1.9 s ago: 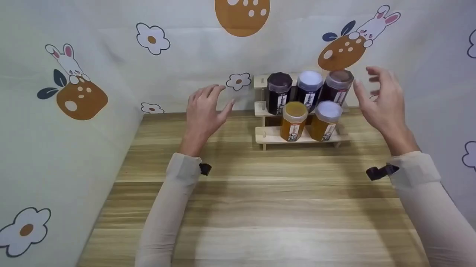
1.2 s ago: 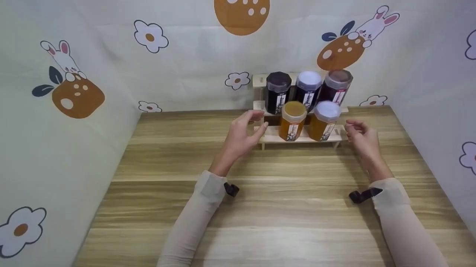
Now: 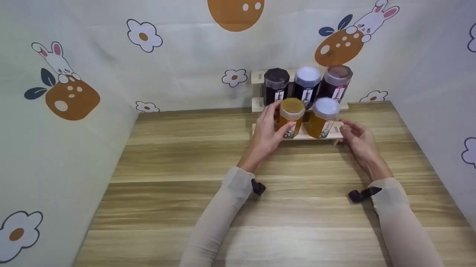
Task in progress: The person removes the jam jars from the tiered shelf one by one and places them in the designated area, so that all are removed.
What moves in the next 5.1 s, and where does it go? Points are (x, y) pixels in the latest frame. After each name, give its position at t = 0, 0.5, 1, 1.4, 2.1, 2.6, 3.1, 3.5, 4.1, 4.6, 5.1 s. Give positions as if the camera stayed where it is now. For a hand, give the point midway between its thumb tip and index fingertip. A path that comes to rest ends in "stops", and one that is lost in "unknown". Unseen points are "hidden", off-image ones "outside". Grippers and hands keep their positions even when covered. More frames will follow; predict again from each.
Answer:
amber jam jar with yellow top: (291, 118) (291, 118) (290, 120) (276, 128) (239, 119) (236, 108) (237, 106) stops
left hand: (285, 114) (288, 116) (286, 120) (273, 129) (235, 120) (233, 111) (234, 106) (233, 104) (234, 101) (233, 101) (256, 102)

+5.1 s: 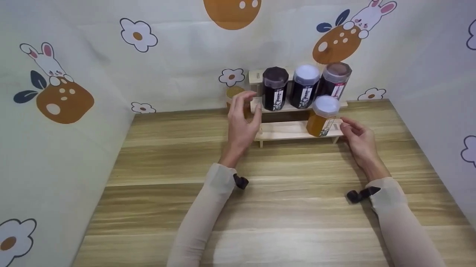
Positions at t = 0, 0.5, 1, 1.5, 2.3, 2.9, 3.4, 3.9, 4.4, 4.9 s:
amber jam jar with white top: (323, 116) (323, 116) (323, 116) (323, 115) (323, 119) (289, 128) (244, 120) (216, 113) (212, 107) (213, 103)
left hand: (255, 101) (301, 118) (317, 117) (318, 114) (317, 121) (287, 128) (242, 120) (212, 113) (207, 106) (210, 105)

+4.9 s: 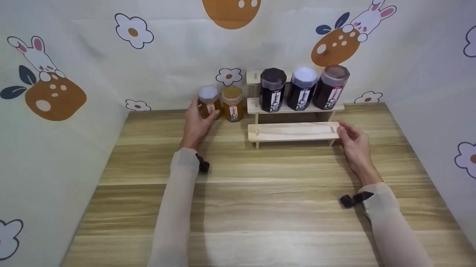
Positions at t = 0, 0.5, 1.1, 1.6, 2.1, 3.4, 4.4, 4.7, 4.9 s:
dark jam jar with dark purple top: (272, 90) (272, 90) (272, 90) (272, 90) (272, 90) (273, 88) (269, 96) (263, 101) (257, 102)
left hand: (206, 104) (207, 106) (206, 109) (205, 101) (247, 90) (269, 91) (265, 101) (260, 104) (254, 105)

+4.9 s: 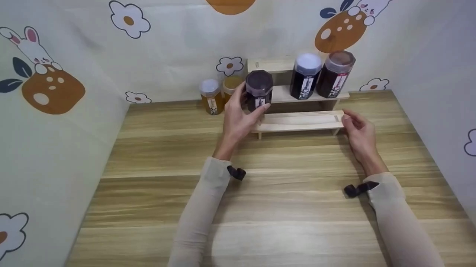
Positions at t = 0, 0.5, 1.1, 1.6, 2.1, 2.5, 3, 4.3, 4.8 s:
dark jam jar with dark purple top: (259, 91) (238, 91) (232, 103) (237, 113) stops
left hand: (255, 95) (237, 96) (230, 107) (235, 115) (235, 114) (236, 113) (234, 90) (291, 88) (300, 84)

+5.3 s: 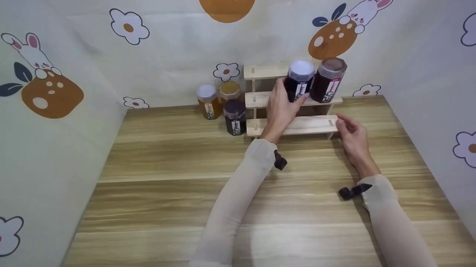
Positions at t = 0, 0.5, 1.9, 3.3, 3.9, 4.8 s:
dark jam jar with white top: (298, 82) (292, 85) (249, 84) (208, 113) (210, 117) (211, 118)
left hand: (295, 88) (289, 93) (245, 87) (204, 115) (206, 121) (207, 108)

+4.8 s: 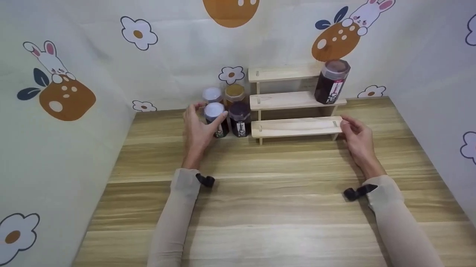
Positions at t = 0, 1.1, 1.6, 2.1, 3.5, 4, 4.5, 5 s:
dark red jam jar with brown top: (332, 82) (332, 82) (333, 81) (333, 80) (275, 100) (237, 92) (192, 93) (184, 108)
left hand: (212, 110) (315, 101) (324, 86) (329, 80) (270, 98) (232, 92) (187, 92) (178, 106)

